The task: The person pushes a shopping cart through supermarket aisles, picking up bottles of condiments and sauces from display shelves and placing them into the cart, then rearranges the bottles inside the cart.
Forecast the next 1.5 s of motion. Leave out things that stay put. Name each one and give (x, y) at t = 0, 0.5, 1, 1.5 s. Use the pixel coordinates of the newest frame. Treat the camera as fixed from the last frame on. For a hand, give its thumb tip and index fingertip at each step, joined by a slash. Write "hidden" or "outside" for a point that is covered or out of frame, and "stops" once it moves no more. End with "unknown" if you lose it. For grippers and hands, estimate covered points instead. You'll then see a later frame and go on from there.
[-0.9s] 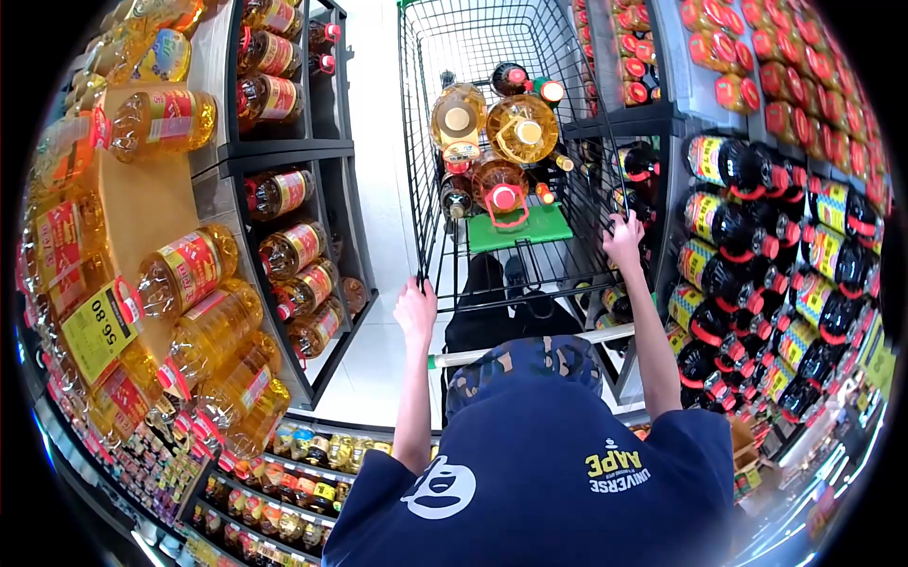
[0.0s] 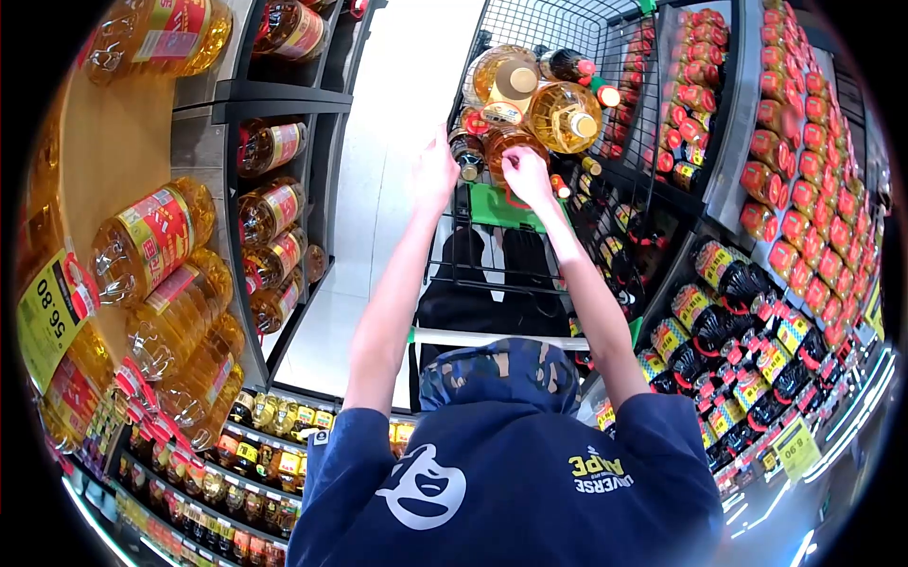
wire shopping cart with green trim: (550, 149) (541, 123) (524, 108) (517, 109)
small red-capped condiment bottle: (472, 123) (476, 116) (477, 103) (474, 107)
left hand: (443, 155)/(441, 130) (443, 139)/(441, 115) stops
right hand: (506, 159)/(506, 157) (471, 130)/(475, 112) (467, 122)/(469, 107) (456, 122)/(459, 106)

